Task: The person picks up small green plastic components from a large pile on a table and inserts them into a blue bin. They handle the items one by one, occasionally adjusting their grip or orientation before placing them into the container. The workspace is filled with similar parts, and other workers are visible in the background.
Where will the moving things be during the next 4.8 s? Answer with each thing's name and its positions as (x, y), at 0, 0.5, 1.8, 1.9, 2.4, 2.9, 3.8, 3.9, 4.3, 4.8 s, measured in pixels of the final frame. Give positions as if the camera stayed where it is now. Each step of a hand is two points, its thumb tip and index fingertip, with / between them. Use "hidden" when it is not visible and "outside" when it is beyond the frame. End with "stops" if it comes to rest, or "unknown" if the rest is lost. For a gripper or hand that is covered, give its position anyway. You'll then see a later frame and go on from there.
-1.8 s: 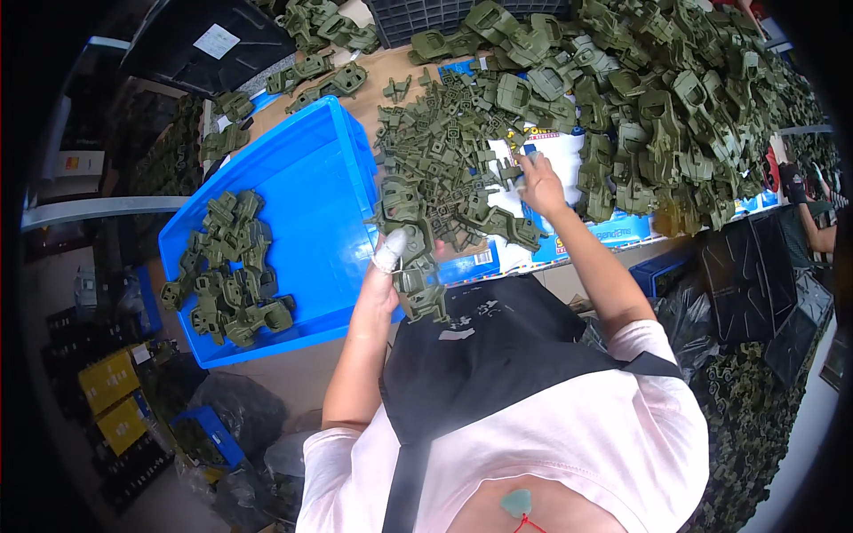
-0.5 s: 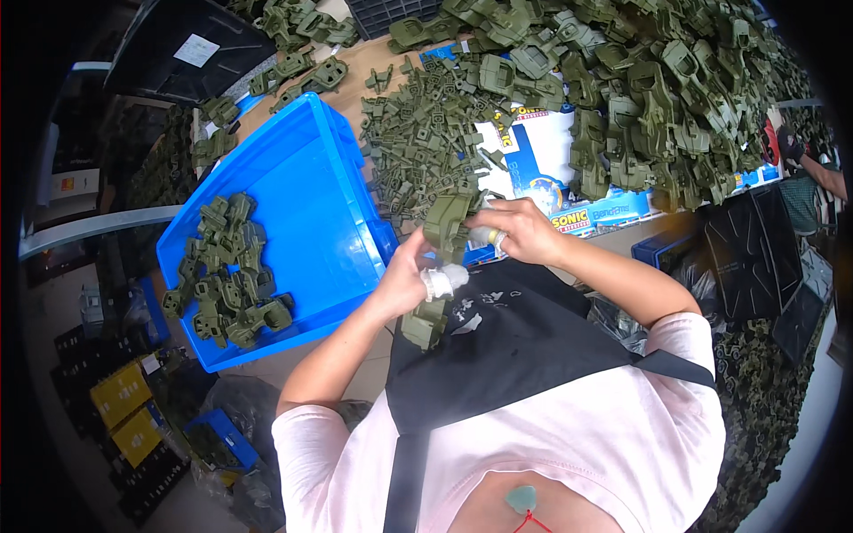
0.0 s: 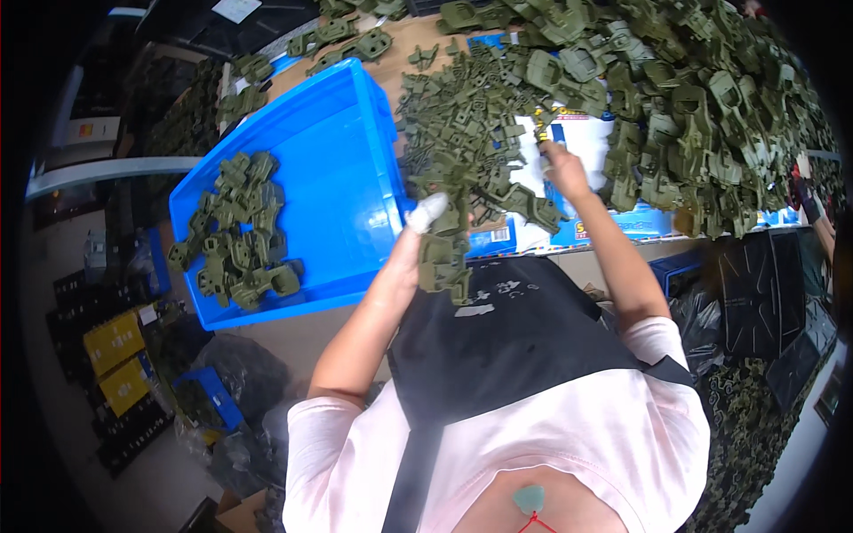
green toy vehicle body half: (446, 237) (477, 249) (432, 206) (427, 207) (508, 267) (506, 271) (486, 248) (512, 241) (568, 276) (776, 174)
green toy vehicle body half: (525, 205) (525, 205) (456, 200) (454, 202) (519, 258) (519, 263) (501, 241) (531, 237) (592, 276) (780, 170)
left hand: (438, 196)/(459, 200) (483, 214)/(499, 216) (460, 212)/(437, 179) (460, 213)/(437, 172) (493, 276)/(524, 219) (486, 285)/(514, 222) (492, 279)/(456, 189) (497, 272)/(435, 166) (546, 279)/(571, 214) (700, 187)/(699, 74)
right hand: (549, 167)/(540, 151) (518, 287)/(495, 282) (487, 262)/(493, 196) (488, 255)/(500, 193) (536, 279)/(523, 234) (536, 281)/(524, 243) (517, 257)/(508, 186) (531, 243)/(549, 169) (595, 295)/(623, 228) (794, 233)/(804, 217)

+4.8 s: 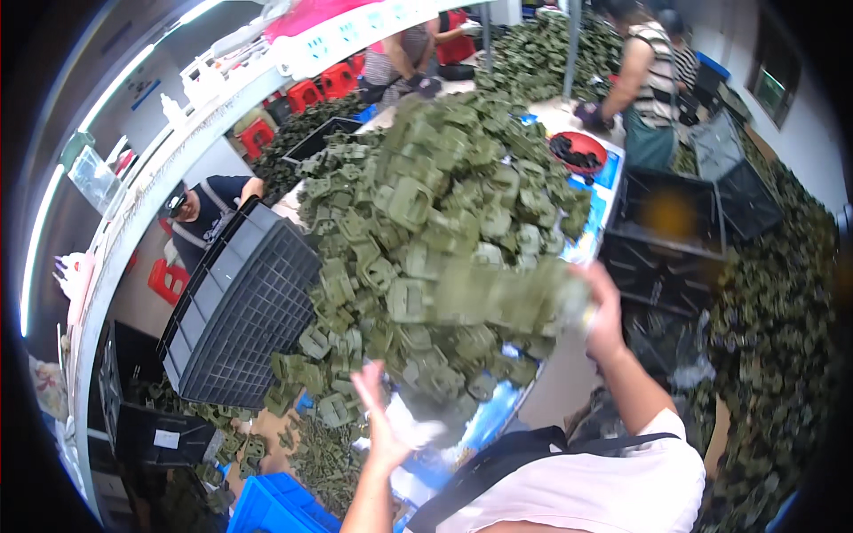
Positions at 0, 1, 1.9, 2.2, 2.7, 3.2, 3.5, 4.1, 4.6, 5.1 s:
green toy vehicle body half: hidden outside outside (338, 532) outside outside outside outside outside outside
green toy vehicle body half: hidden hidden outside outside (317, 528) stops
small green plastic part: hidden hidden hidden hidden hidden (374, 456) (378, 459) (364, 521) (383, 529) hidden
left hand: (438, 428)/(351, 380) outside outside outside outside/(321, 532) outside/(330, 515) (335, 528)/(337, 510) outside/(358, 520) outside/(373, 532) outside/(347, 524)
right hand: (572, 299)/(569, 265) (512, 218)/(508, 185) outside outside/(356, 509) (374, 451)/(370, 441) (396, 458)/(378, 449) (388, 463)/(381, 456) (388, 520)/(365, 520) (395, 530)/(380, 530) (386, 481)/(375, 482)

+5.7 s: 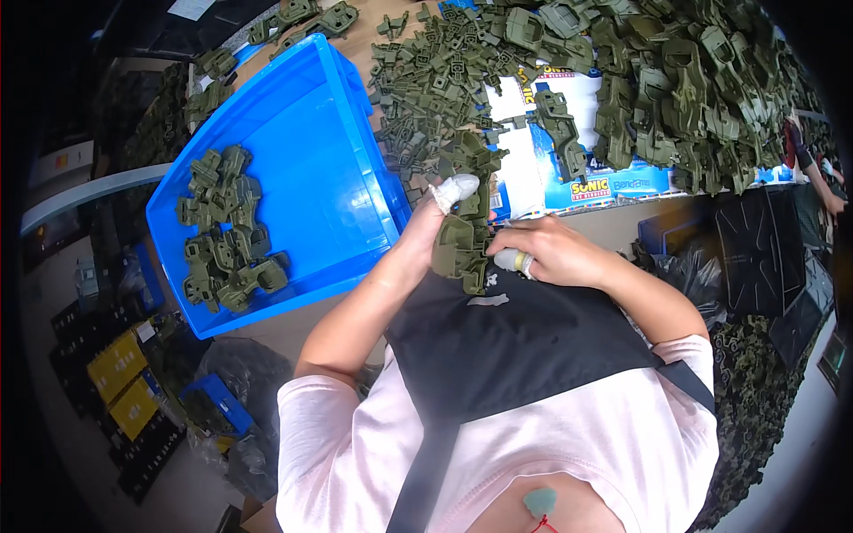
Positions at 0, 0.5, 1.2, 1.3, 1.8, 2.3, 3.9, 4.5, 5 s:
green toy vehicle body half: (467, 216) (464, 213) (424, 156) (429, 159) (417, 165) (413, 169) (508, 254) (493, 240) (516, 211)
green toy vehicle body half: (560, 135) (560, 135) (470, 143) (468, 147) (456, 156) (451, 160) (529, 246) (524, 233) (554, 209)
left hand: (464, 177)/(482, 182) (455, 181)/(473, 184) (458, 163)/(407, 125) (457, 164)/(402, 129) (437, 167)/(402, 137) (435, 178)/(397, 142) (479, 261)/(528, 213) (488, 271)/(492, 184) (500, 250)/(483, 142)
right hand: (513, 257)/(497, 249) (523, 242)/(489, 221) (497, 196)/(493, 152) (497, 203)/(494, 150) (471, 217)/(480, 156) (476, 234)/(478, 154) (538, 261)/(524, 220) (495, 274)/(485, 196) (550, 218)/(554, 144)

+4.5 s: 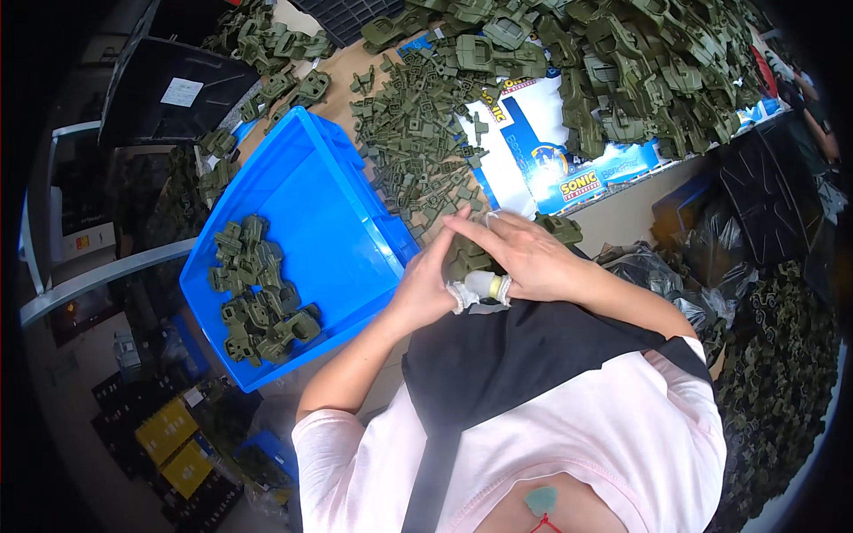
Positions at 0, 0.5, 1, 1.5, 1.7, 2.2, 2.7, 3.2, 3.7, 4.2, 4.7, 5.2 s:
green toy vehicle body half: (477, 256) (485, 225) (559, 214) (745, 73) hidden hidden hidden hidden hidden hidden hidden hidden
green toy vehicle body half: (488, 243) (498, 214) (610, 205) (765, 69) hidden hidden hidden hidden hidden hidden hidden hidden
green toy vehicle body half: hidden hidden hidden hidden hidden hidden (275, 317) (356, 238) (329, 271) (396, 259) (413, 255) (433, 274)
green toy vehicle body half: hidden hidden hidden hidden hidden hidden hidden (380, 219) (510, 110) (509, 131) stops
small green plastic part: hidden hidden hidden hidden hidden hidden hidden hidden hidden (437, 164) (431, 195) (462, 232)
left hand: (482, 285)/(465, 207) (486, 264)/(442, 173) (527, 234)/(525, 149) (674, 111)/(627, 1) (630, 64)/outside (430, 213)/(369, 201) (296, 300)/(277, 302) (392, 268)/(333, 245) (309, 285)/(338, 246) (387, 244)/(389, 213) (423, 244)/(415, 200) (454, 281)/(445, 234)
right hand: (487, 286)/(457, 219) (522, 223)/(497, 156) (604, 232)/(593, 163) (774, 124)/(782, 106) unknown

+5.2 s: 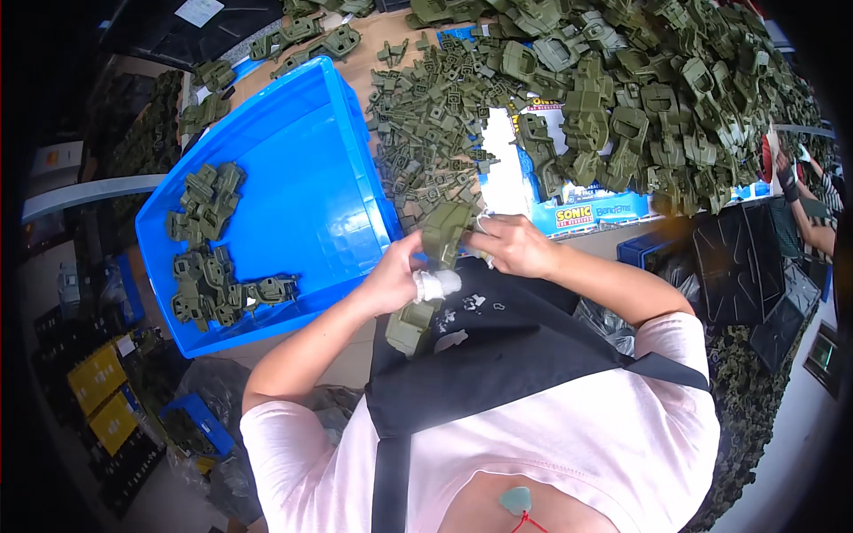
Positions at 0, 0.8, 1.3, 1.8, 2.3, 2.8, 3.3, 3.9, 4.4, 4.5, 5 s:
green toy vehicle body half: (429, 273) (428, 255) (455, 260) (450, 253) (417, 213) (410, 201) (400, 222) (416, 219) (488, 273) (496, 275) (516, 288)
green toy vehicle body half: (540, 152) (540, 152) (540, 152) (540, 152) (520, 145) (439, 193) (429, 218) (434, 209) (503, 263) (512, 266) (533, 282)
left hand: (451, 285)/(450, 235) (424, 215)/(443, 215) (457, 223)/(470, 223) (440, 218)/(450, 220) (423, 192)/(410, 167) (442, 220)/(404, 175) (426, 221)/(389, 182) (370, 242)/(316, 179) (468, 276)/(508, 227) (472, 278)/(516, 235) (484, 278)/(539, 256)
right hand: (487, 247)/(468, 236) (504, 256)/(490, 241) (507, 302)/(488, 295) (495, 250)/(475, 228) (510, 187)/(532, 118) (459, 260)/(465, 169) (454, 276)/(477, 186) (479, 258)/(474, 205) (531, 282)/(512, 242) (526, 290)/(519, 249) (532, 306)/(538, 265)

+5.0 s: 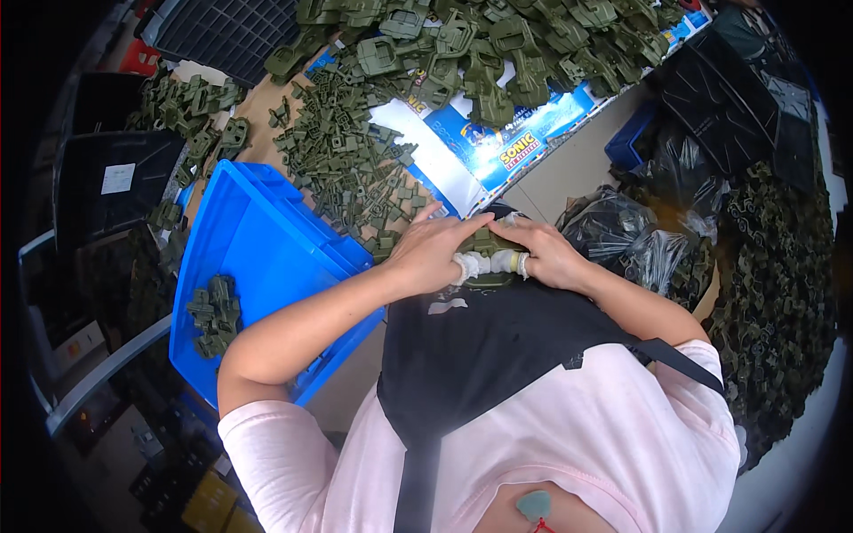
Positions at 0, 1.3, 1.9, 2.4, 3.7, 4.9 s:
green toy vehicle body half: (480, 253) (438, 250) (433, 199) (546, 120) hidden hidden
green toy vehicle body half: (486, 241) (442, 238) (456, 186) (566, 86) hidden hidden
green toy vehicle body half: hidden hidden hidden hidden (254, 375) (318, 286)
left hand: (444, 261)/(486, 212) (448, 276)/(424, 207) (437, 205)/(382, 138) (489, 167)/(450, 63) (241, 343)/(240, 345) (295, 297)/(319, 259)
right hand: (506, 262)/(492, 220) (468, 265)/(416, 200) (464, 200)/(460, 111) (612, 150)/(617, 74) unknown

